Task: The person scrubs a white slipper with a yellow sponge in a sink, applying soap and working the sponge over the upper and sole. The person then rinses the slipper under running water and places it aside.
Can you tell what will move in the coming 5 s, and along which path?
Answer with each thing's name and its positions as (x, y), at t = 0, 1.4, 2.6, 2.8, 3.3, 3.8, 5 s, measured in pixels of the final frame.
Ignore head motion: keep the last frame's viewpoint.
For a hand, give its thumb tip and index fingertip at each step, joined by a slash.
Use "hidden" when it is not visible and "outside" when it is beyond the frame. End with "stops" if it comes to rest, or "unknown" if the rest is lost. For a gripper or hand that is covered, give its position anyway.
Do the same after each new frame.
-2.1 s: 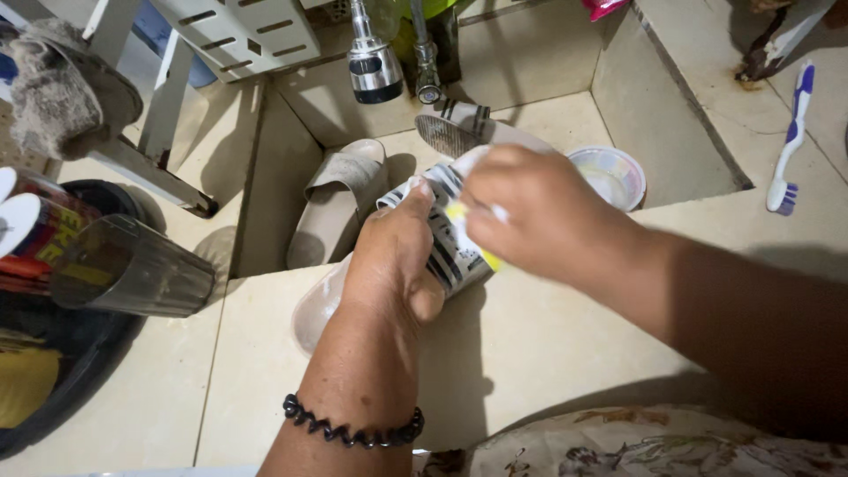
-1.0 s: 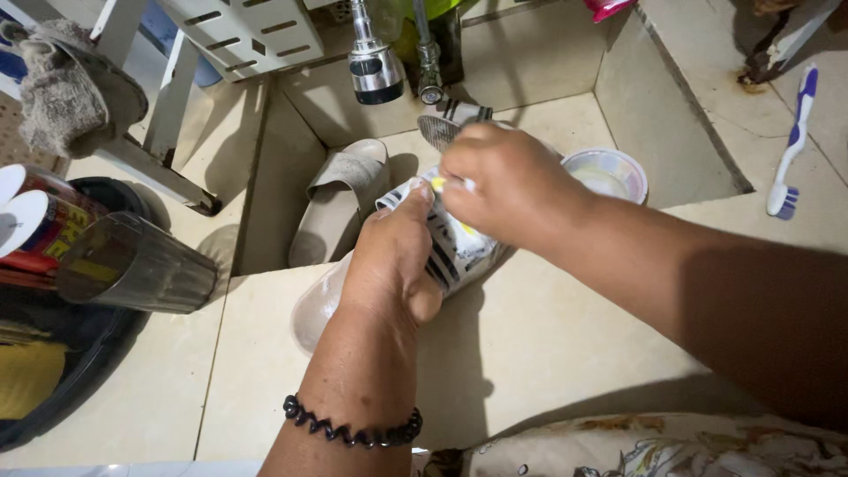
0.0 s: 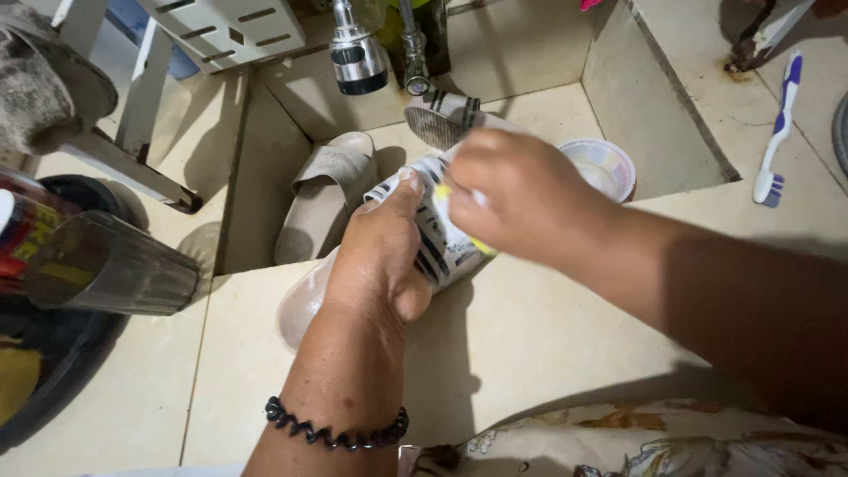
white slipper with black-striped lettered strap: (429, 232) (423, 246) (417, 246) (425, 251) (430, 233) (448, 245) (412, 247)
yellow sponge with green backing: (460, 220) (413, 213) (419, 228) (400, 205) (516, 211) (491, 172) (443, 237)
left hand: (409, 176)/(435, 185) (367, 170)/(441, 169) (370, 167)/(446, 168) (364, 170)/(436, 165) (418, 184)/(443, 181) (415, 182)/(431, 183) (374, 175)/(398, 177)
right hand: (453, 200)/(457, 187) (407, 204)/(409, 195) (421, 227)/(415, 211) (397, 199)/(397, 184) (506, 201)/(493, 191) (480, 153)/(469, 136) (443, 209)/(439, 196)

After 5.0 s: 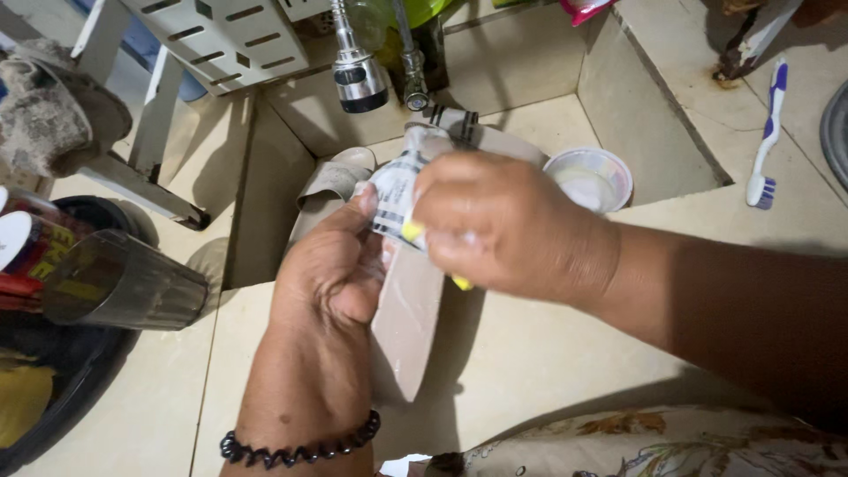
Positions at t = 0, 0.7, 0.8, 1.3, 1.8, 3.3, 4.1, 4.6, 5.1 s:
white slipper with black-striped lettered strap: (408, 258) (383, 252) (381, 251) (387, 240) (389, 233) (413, 202) (426, 195) (432, 191) (450, 137)
yellow sponge with green backing: (435, 249) (409, 238) (410, 235) (428, 205) (443, 170) (475, 110) (484, 105) (480, 133) (573, 5)
left hand: (369, 190)/(393, 191) (426, 269)/(367, 174) (420, 273)/(367, 187) (417, 272)/(374, 191) (415, 265)/(364, 186) (443, 241)/(397, 183) (454, 237)/(418, 183) (455, 232)/(419, 175) (461, 186)/(423, 129)
right hand: (434, 222)/(430, 209) (402, 224)/(395, 216) (401, 217)/(395, 210) (409, 198)/(402, 184) (418, 155)/(413, 145) (468, 90)/(463, 84) (479, 78)/(475, 65) (482, 106)/(479, 102) outside/(538, 3)

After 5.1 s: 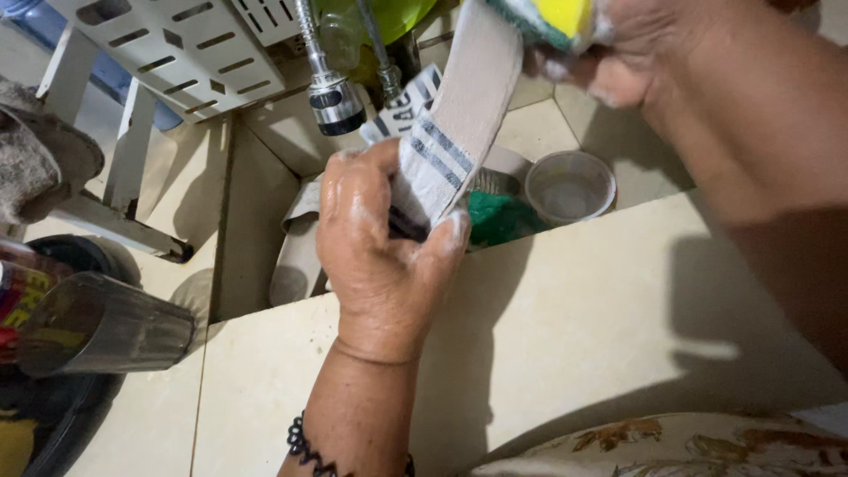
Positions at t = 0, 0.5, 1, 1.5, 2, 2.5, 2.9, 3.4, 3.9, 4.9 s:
white slipper with black-striped lettered strap: (435, 166) (447, 187) (428, 208) (411, 219) (411, 227) (410, 232) (410, 235) (402, 231) (370, 244) (378, 224)
yellow sponge with green backing: (554, 19) (485, 119) (447, 218) (438, 236) (440, 208) (434, 202) (433, 202) (432, 200) (395, 243) (415, 248)
left hand: (449, 213)/(406, 160) (475, 229)/(432, 187) (466, 211)/(436, 193) (463, 232)/(433, 212) (442, 247)/(411, 223) (440, 253)/(407, 235) (441, 252)/(402, 233) (438, 243)/(405, 216) (410, 271)/(368, 267) (414, 267)/(380, 242)
right hand: outside/(518, 18) (474, 82)/(468, 73) (437, 198)/(434, 181) (438, 209)/(438, 201) (426, 190)/(423, 184) (416, 190)/(416, 183) (412, 189)/(410, 183) (411, 187)/(408, 181) (380, 229)/(371, 217) (396, 223)/(390, 216)

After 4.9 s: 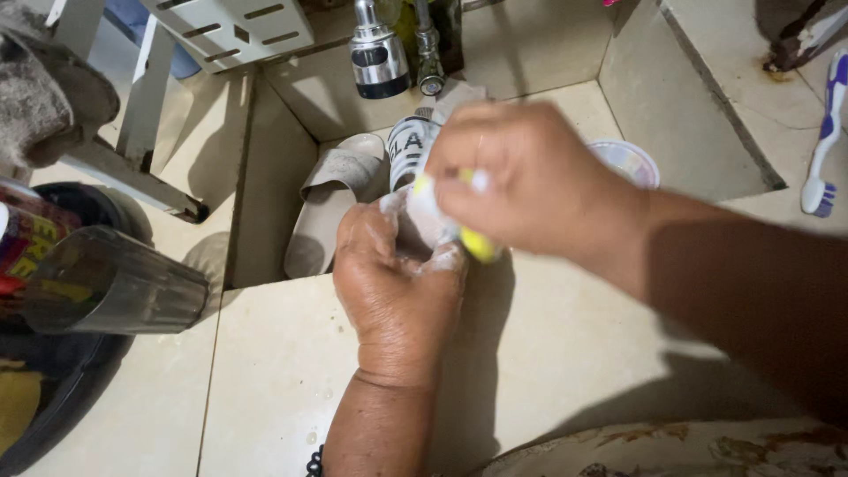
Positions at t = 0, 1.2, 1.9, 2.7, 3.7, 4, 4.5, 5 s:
white slipper with black-striped lettered strap: (417, 192) (448, 231) (465, 199) (489, 205) (491, 191) (485, 193) (487, 194) (511, 118)
yellow sponge with green backing: (461, 220) (544, 134) (526, 166) (519, 183) (560, 135) (531, 150) (576, 115) (621, 13)
left hand: (450, 241)/(419, 211) (423, 336)/(395, 264) (445, 220)/(405, 151) (506, 222)/(473, 186) (496, 231)/(471, 186) (484, 233)/(470, 185) (494, 232)/(467, 185) (510, 181)/(466, 116)
right hand: (443, 191)/(436, 184) (524, 103)/(516, 95) (506, 154)/(500, 152) (505, 155)/(497, 146) (541, 114)/(537, 99) (521, 134)/(514, 124) (565, 92)/(561, 87) outside

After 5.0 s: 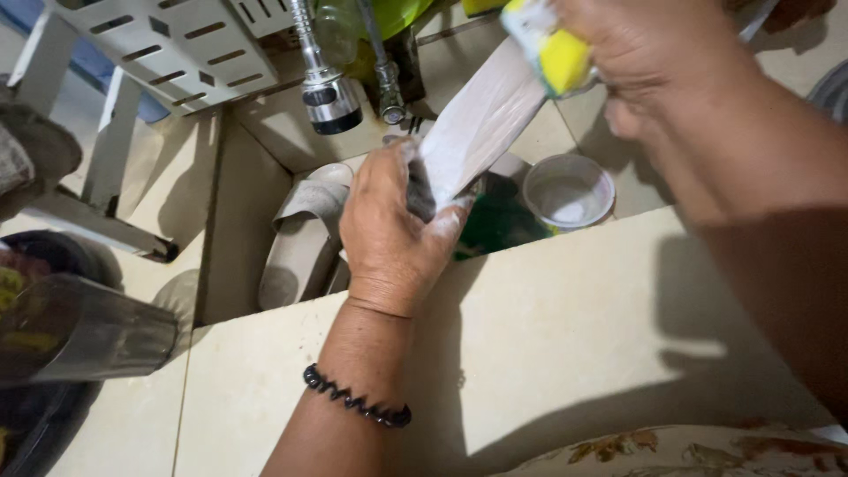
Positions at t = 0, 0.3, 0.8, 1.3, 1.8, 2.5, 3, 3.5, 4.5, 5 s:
white slipper with black-striped lettered strap: (457, 148) (459, 176) (458, 189) (471, 187) (462, 188) (446, 181) (456, 175) (452, 170) (444, 181) (406, 225)
yellow sponge with green backing: (550, 48) (492, 110) (477, 170) (499, 161) (481, 181) (475, 209) (489, 193) (482, 230) (490, 149) (449, 218)
left hand: (463, 206)/(415, 149) (478, 212)/(433, 164) (500, 197)/(464, 176) (500, 207)/(467, 181) (501, 209)/(465, 180) (453, 166)/(447, 159) (484, 209)/(443, 175) (462, 201)/(447, 193) (475, 202)/(429, 160) (445, 240)/(402, 203)
right hand: (553, 15)/(550, 10) (487, 84)/(484, 77) (465, 149)/(461, 138) (476, 137)/(476, 130) (472, 158)/(470, 148) (466, 179)/(465, 167) (472, 154)/(476, 145) (471, 207)/(472, 202) (477, 124)/(477, 118) (436, 191)/(434, 187)

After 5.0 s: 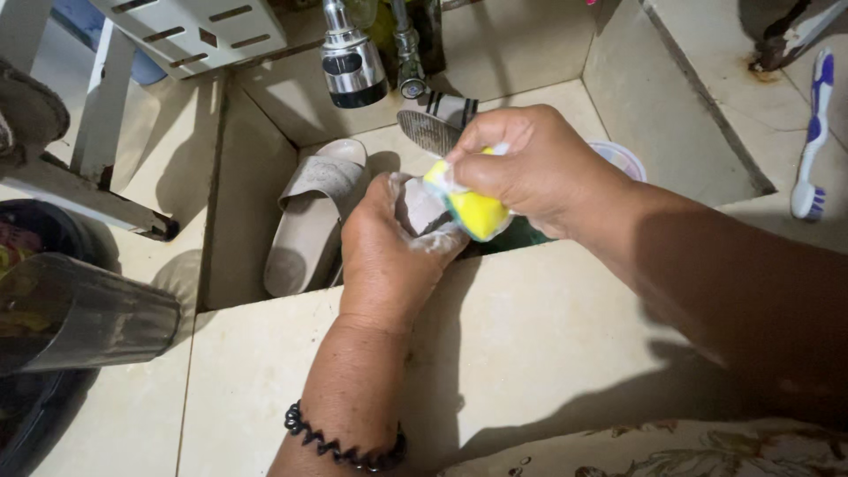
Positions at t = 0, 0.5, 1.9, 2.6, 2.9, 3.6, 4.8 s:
white slipper with black-striped lettered strap: (424, 209) (436, 204) (422, 209) (433, 163) (427, 155) (455, 173) (462, 179)
yellow sponge with green backing: (470, 203) (488, 201) (485, 203) (526, 161) (531, 161) (518, 174) (519, 158)
plain beige slipper: (315, 215) (315, 215) (315, 215) (315, 215) (315, 215) (315, 215) (357, 196)
left hand: (467, 226)/(420, 185) (462, 238)/(425, 200) (447, 236)/(410, 205) (445, 189)/(407, 154) (467, 195)/(471, 157) (458, 206)/(452, 199) (337, 197)/(322, 195)
right hand: (457, 173)/(455, 168) (464, 177)/(461, 172) (468, 181)/(466, 178) (520, 131)/(521, 134) (525, 128)/(526, 131) (513, 146)/(511, 146) (512, 135)/(513, 133)

